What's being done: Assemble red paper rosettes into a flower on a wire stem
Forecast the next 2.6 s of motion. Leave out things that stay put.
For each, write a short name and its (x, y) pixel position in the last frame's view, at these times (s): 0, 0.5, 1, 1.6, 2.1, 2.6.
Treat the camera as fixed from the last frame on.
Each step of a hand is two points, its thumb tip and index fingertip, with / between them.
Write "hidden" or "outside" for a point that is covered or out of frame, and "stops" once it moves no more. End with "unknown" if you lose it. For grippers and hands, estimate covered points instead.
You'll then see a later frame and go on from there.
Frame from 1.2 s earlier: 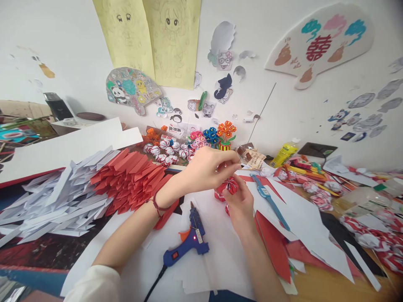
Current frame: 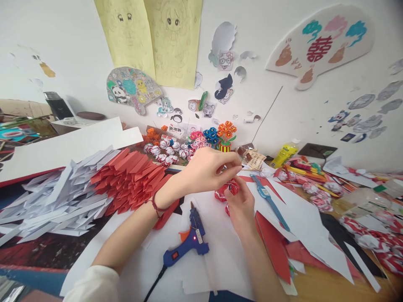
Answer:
left hand: (237, 169)/(237, 173) (238, 171)/(237, 175) (239, 171)/(237, 176) (237, 173)/(237, 177) (238, 174)/(237, 177) (243, 181)/(230, 170)

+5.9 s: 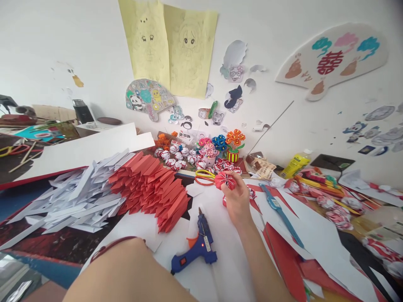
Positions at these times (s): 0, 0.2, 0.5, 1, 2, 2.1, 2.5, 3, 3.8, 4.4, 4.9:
red and white paper rosette on a wire stem: (225, 181) (225, 181) (227, 182) (229, 190) (233, 183) (232, 183) (232, 184) (233, 184) (235, 181) (238, 181) (238, 183)

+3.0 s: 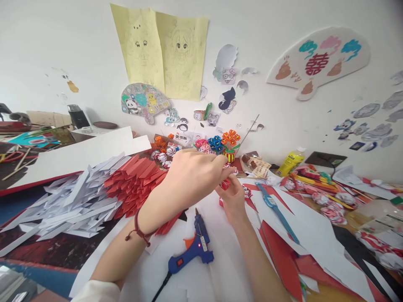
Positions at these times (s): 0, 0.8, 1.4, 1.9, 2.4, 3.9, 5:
red and white paper rosette on a wire stem: (225, 183) (228, 180) (231, 180) (231, 182) (229, 183) (229, 185) (231, 189)
left hand: (233, 168)/(215, 170) (234, 168)/(215, 167) (237, 165)/(220, 163) (240, 172)/(220, 167) (241, 172)/(230, 168) (242, 173)/(234, 172) (240, 174)/(234, 180)

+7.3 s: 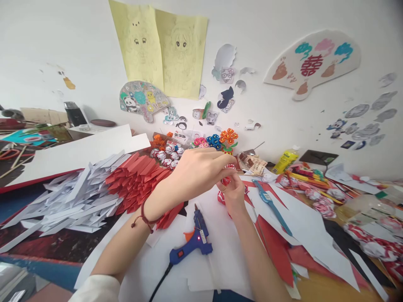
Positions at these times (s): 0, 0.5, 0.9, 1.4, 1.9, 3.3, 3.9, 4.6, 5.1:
red and white paper rosette on a wire stem: (226, 180) (226, 181) (225, 181) (221, 179) (217, 178) (218, 180) (210, 197) (205, 208) (205, 210)
left hand: (234, 167)/(231, 166) (234, 168)/(233, 166) (236, 168)/(230, 167) (234, 172)/(223, 159) (227, 170)/(216, 155) (224, 164)/(213, 165) (218, 158)/(208, 162) (215, 157)/(203, 165) (217, 160)/(202, 167)
right hand: (217, 181)/(223, 169) (217, 181)/(223, 170) (216, 181)/(222, 170) (215, 182)/(221, 171) (215, 184)/(220, 171) (214, 186)/(220, 172) (215, 208)/(207, 187) (213, 223)/(201, 199) (214, 226)/(201, 202)

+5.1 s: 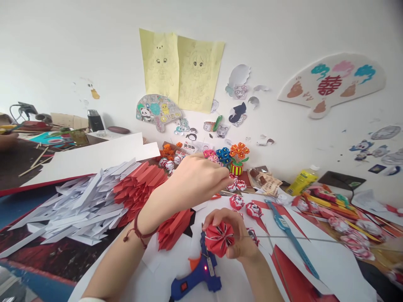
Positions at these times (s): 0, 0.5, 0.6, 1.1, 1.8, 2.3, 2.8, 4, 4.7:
red and white paper rosette on a wire stem: (219, 237) (221, 237) (220, 237) (226, 204) (236, 204) (232, 198) (234, 199) (237, 204) (239, 203)
left hand: (236, 180)/(217, 185) (234, 180)/(217, 186) (234, 181)/(217, 186) (237, 182)/(237, 174) (249, 195)/(242, 190) (232, 210)/(235, 187) (239, 210)/(230, 194) (237, 217)/(252, 200) (242, 192)/(242, 174)
right hand: (231, 262)/(215, 226) (232, 261)/(215, 226) (231, 261)/(215, 225) (224, 210)/(228, 194) (224, 205)/(232, 191) (228, 201)/(236, 187) (231, 203)/(240, 188) (254, 212)/(236, 185) (255, 202)/(233, 194)

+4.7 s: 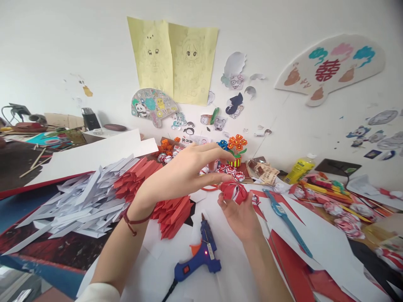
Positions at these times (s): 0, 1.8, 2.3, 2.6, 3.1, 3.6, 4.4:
red and white paper rosette on a wire stem: (234, 191) (225, 240) (229, 236) (229, 233) (229, 231) (228, 228) (227, 222)
left hand: (235, 180)/(235, 163) (227, 214)/(231, 219) (228, 219)/(226, 222) (226, 227)/(227, 226) (228, 225)/(224, 224) (221, 217)/(219, 221) (221, 212)/(221, 215)

